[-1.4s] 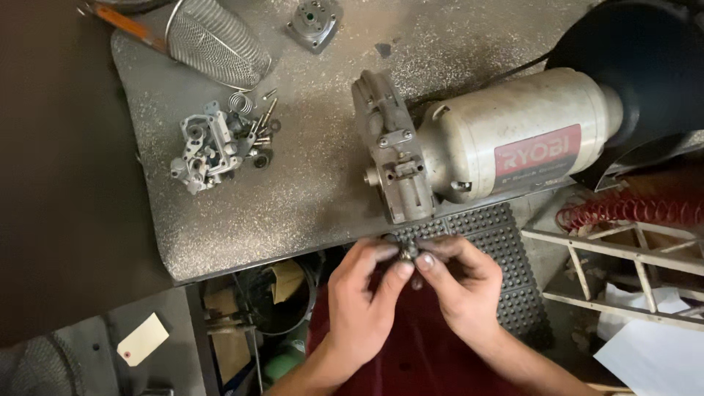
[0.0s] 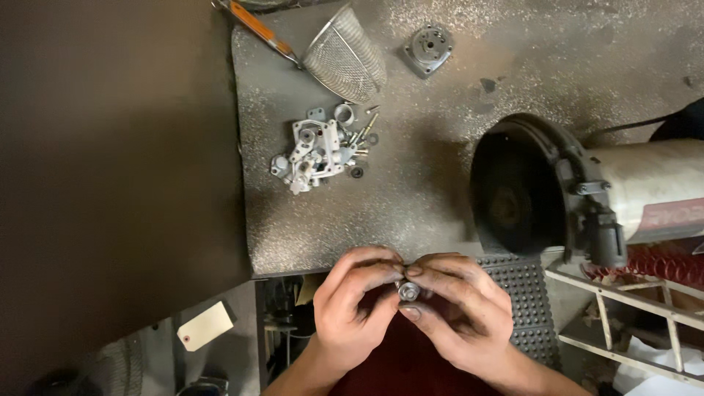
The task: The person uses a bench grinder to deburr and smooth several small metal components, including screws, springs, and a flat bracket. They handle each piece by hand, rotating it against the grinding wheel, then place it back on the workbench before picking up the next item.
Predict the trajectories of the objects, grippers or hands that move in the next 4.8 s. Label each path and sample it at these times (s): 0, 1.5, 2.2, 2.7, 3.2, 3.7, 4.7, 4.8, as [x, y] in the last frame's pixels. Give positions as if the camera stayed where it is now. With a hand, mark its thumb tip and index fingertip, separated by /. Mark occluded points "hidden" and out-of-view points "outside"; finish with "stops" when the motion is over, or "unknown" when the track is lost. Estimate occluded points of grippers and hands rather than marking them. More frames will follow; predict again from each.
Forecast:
threaded metal fitting: [408, 290] [382, 276] [384, 227] [362, 213] [297, 70] hidden hidden hidden
long slender metal pin: [368, 125] [368, 125] [368, 125] [368, 125] [368, 125] [368, 125] [426, 237] [432, 251]
left hand: [400, 282]/[395, 273] [388, 282]/[381, 263] [369, 226]/[363, 239] [356, 219]/[353, 209] [289, 73]/[279, 78] [338, 84]/[330, 89] [429, 245]/[431, 232] [437, 253]/[438, 243]
right hand: [407, 305]/[416, 275] [398, 260]/[382, 266] [387, 238]/[387, 222] [376, 215]/[375, 206] [385, 216]/[383, 211] [409, 224]/[403, 220] [432, 249]/[431, 227] [440, 261]/[436, 246]

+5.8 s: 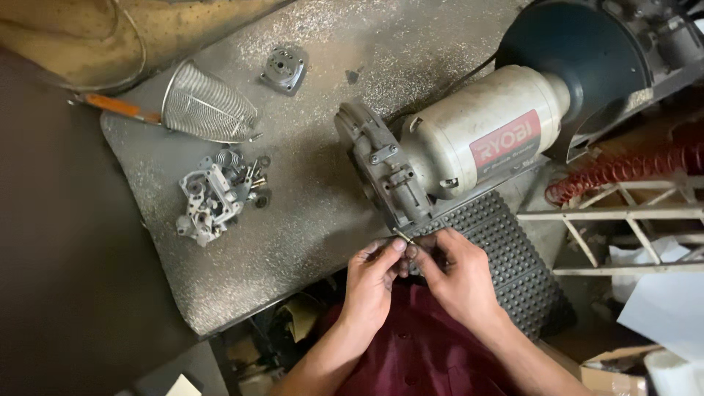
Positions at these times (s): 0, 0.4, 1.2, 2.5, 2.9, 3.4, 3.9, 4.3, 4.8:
right hand: [415, 250]/[422, 255] [414, 242]/[419, 257] [413, 234]/[420, 264] [419, 240]/[430, 258] [418, 236]/[426, 254] [422, 237]/[423, 259] [416, 244]/[422, 256] stops

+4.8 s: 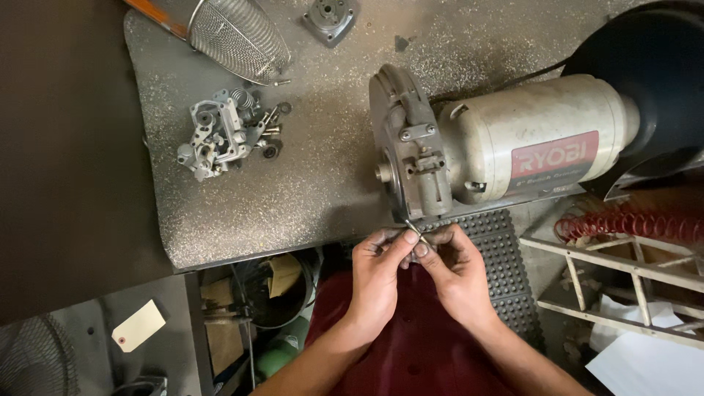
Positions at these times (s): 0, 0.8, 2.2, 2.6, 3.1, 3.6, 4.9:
long slender metal pin: [418, 233] [422, 233] [243, 211] [165, 66] hidden hidden hidden
left hand: [413, 235]/[413, 240] [418, 234]/[415, 242] [213, 219]/[212, 215] [153, 83]/[159, 107] [178, 27]/[179, 26] [271, 123]/[267, 115] [349, 262]/[356, 247]
right hand: [419, 247]/[429, 254] [421, 246]/[430, 255] [262, 217]/[264, 205] [275, 187]/[272, 189] [297, 187]/[294, 194] [302, 186]/[300, 193] [363, 265]/[362, 252]

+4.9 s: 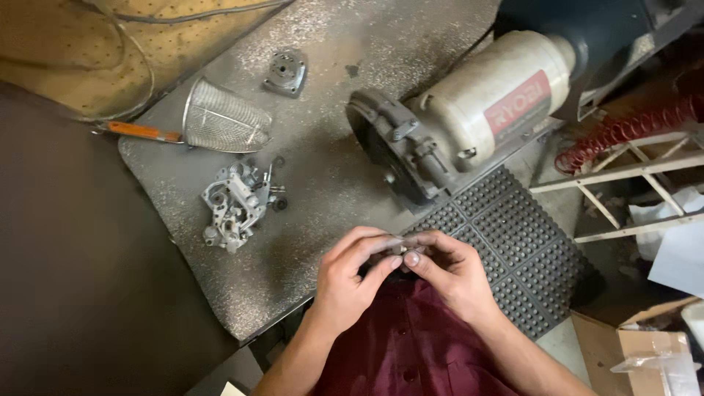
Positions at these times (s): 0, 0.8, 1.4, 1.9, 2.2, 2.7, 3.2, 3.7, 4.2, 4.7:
short metal screw: [403, 251] [433, 212] [432, 212] [431, 213] [432, 211] [432, 210] [433, 210] [436, 216] [447, 238] [426, 220]
left hand: [399, 256]/[399, 241] [431, 222]/[429, 220] [432, 219]/[428, 216] [430, 218]/[428, 220] [434, 215]/[432, 216] [433, 218]/[430, 218] [434, 219]/[431, 218] [436, 228]/[429, 229] [450, 243]/[441, 228] [423, 228]/[415, 223]
right hand: [408, 258]/[403, 248] [434, 218]/[435, 214] [437, 216]/[434, 216] [440, 212]/[433, 218] [440, 207]/[432, 220] [442, 207]/[435, 223] [443, 204]/[435, 225] [441, 209]/[442, 230] [456, 229]/[448, 244] [433, 221]/[434, 229]

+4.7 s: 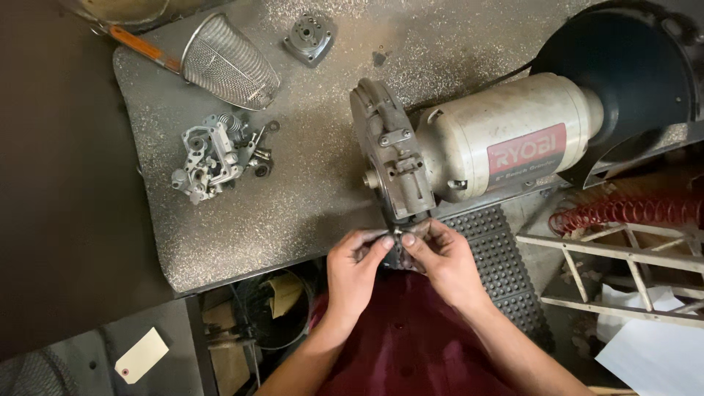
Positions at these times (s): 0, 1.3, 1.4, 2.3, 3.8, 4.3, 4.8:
left hand: [391, 239]/[386, 232] [401, 230]/[398, 232] [404, 230]/[401, 232] [404, 230]/[402, 234] [403, 233]/[401, 236] [398, 245]/[394, 236] [397, 233]/[398, 235]
right hand: [404, 235]/[403, 244] [410, 223]/[406, 240] [412, 223]/[406, 241] [416, 218]/[405, 239] [416, 222]/[405, 252] [406, 246]/[407, 246] [402, 228]/[402, 242]

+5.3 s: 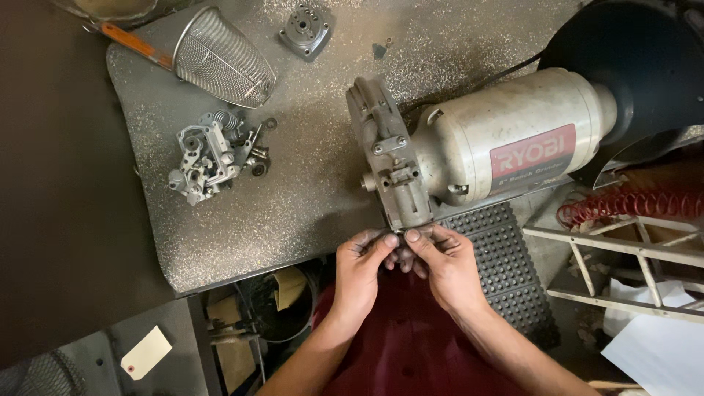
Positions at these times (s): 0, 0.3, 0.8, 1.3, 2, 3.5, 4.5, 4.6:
short metal screw: [398, 232] [401, 234] [402, 233] [402, 232] [400, 232] [401, 232] [252, 252] [233, 253]
left hand: [399, 236]/[397, 241] [401, 237]/[398, 243] [404, 234]/[402, 243] [405, 237]/[404, 244] [400, 234]/[399, 247] [400, 235]/[400, 243] [248, 270]/[249, 250] [228, 270]/[233, 248]
right hand: [408, 231]/[408, 245] [411, 230]/[409, 246] [412, 228]/[407, 244] [414, 229]/[407, 245] [412, 228]/[401, 244] [412, 225]/[403, 253] [285, 262]/[281, 253] [271, 261]/[267, 252]

